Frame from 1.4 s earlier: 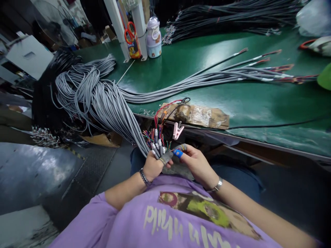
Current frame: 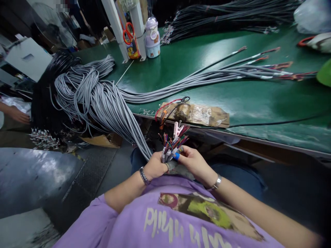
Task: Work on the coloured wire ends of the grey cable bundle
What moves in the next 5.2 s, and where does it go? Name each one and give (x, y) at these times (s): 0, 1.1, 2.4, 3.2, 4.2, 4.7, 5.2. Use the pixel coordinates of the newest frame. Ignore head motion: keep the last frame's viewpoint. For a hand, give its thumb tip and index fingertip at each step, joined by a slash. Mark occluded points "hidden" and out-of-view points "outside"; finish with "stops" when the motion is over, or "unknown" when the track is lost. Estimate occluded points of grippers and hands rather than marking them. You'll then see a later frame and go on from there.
grey cable bundle with coloured wire ends: (170, 150) (156, 137) (159, 133) (157, 141) (157, 142) (155, 143) (158, 141)
left hand: (183, 167)/(174, 167) (173, 151)/(170, 153) (176, 147)/(173, 150) (178, 147)/(174, 154) (177, 148)/(174, 155) (175, 145)/(172, 154) (178, 144)/(173, 152)
right hand: (170, 155)/(175, 156) (184, 126)/(176, 136) (183, 118)/(174, 128) (179, 124)/(175, 132) (183, 120)/(175, 129) (184, 122)/(176, 129) (180, 119)/(172, 130)

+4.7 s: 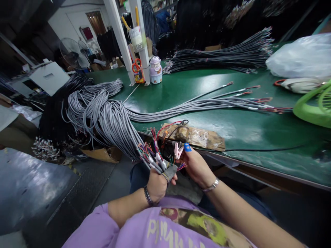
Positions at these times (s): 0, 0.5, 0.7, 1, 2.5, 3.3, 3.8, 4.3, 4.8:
grey cable bundle with coloured wire ends: (157, 161) (160, 160) (160, 159) (155, 163) (160, 150) (157, 159) (159, 153) (158, 151) (157, 157)
left hand: (176, 165)/(173, 173) (179, 164)/(174, 171) (179, 164)/(174, 171) (176, 169)/(172, 177) (173, 163)/(174, 169) (174, 173)/(172, 175) (174, 167)/(174, 171) (173, 165)/(171, 167) (174, 170)/(171, 173)

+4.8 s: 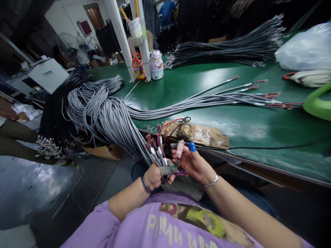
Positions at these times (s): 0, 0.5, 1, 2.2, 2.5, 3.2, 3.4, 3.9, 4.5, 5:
grey cable bundle with coloured wire ends: (158, 155) (160, 158) (160, 159) (158, 161) (155, 158) (154, 160) (155, 159) (157, 161) (158, 162) (153, 157)
right hand: (190, 143)/(177, 149) (177, 167)/(178, 168) (176, 165)/(177, 167) (174, 166)/(178, 169) (174, 176)/(176, 178) (174, 166)/(175, 162) (173, 163)/(177, 161) (178, 161)/(177, 160) (174, 165)/(178, 160) (189, 149)/(181, 158)

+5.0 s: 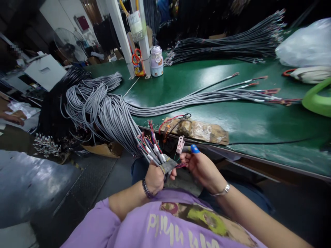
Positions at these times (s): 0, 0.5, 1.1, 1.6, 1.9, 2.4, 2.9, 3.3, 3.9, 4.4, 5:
grey cable bundle with coloured wire ends: (154, 153) (158, 148) (159, 150) (165, 162) (173, 162) (164, 159) (163, 160) (154, 157) (158, 159) stops
left hand: (174, 160)/(173, 167) (179, 155)/(176, 164) (179, 158)/(176, 167) (184, 170)/(177, 172) (189, 182)/(179, 182) (183, 168)/(176, 172) (180, 169)/(175, 173) (171, 162)/(172, 167) (176, 164)/(174, 171) (173, 164)/(172, 170) (174, 163)/(172, 168)
right hand: (190, 145)/(182, 154) (185, 139)/(171, 148) (188, 136)/(177, 147) (182, 163)/(189, 171) (177, 167)/(181, 169) (184, 168)/(184, 169) (175, 164)/(178, 167) (178, 168)/(181, 171) (172, 162)/(176, 165) stops

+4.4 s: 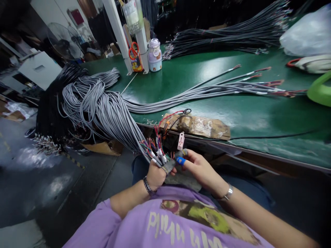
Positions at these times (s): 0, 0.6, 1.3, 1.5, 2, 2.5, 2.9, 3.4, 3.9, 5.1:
grey cable bundle with coloured wire ends: (158, 156) (158, 156) (158, 155) (159, 156) (159, 158) (154, 155) (154, 153) (156, 149) (160, 149) (161, 152)
left hand: (173, 160)/(173, 166) (174, 159)/(173, 165) (175, 161)/(172, 167) (176, 162)/(172, 165) (178, 165)/(172, 168) (172, 158)/(172, 164) (171, 157)/(171, 165) (177, 155)/(175, 161) (180, 155)/(177, 163) (179, 153)/(178, 163)
right hand: (176, 159)/(178, 160) (174, 158)/(178, 162) (178, 153)/(179, 159) (175, 158)/(177, 162) (173, 161)/(177, 164) (176, 157)/(178, 162) (183, 154)/(182, 159) (183, 137)/(180, 147) (186, 133)/(175, 140) (185, 132)/(175, 142)

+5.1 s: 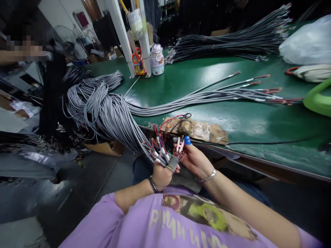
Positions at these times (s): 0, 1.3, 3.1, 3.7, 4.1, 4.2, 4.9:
grey cable bundle with coloured wire ends: (161, 154) (164, 161) (162, 153) (154, 150) (159, 150) (159, 150) (159, 158)
left hand: (178, 156)/(177, 165) (181, 167)/(174, 168) (178, 158)/(178, 166) (174, 155)/(174, 163) (177, 155)/(176, 163) (176, 155)/(175, 163) (177, 162)/(174, 169)
right hand: (185, 136)/(175, 145) (174, 162)/(177, 165) (186, 136)/(175, 144) (186, 139)/(181, 146) (186, 136)/(172, 142) (186, 136)/(173, 142) (181, 158)/(184, 162)

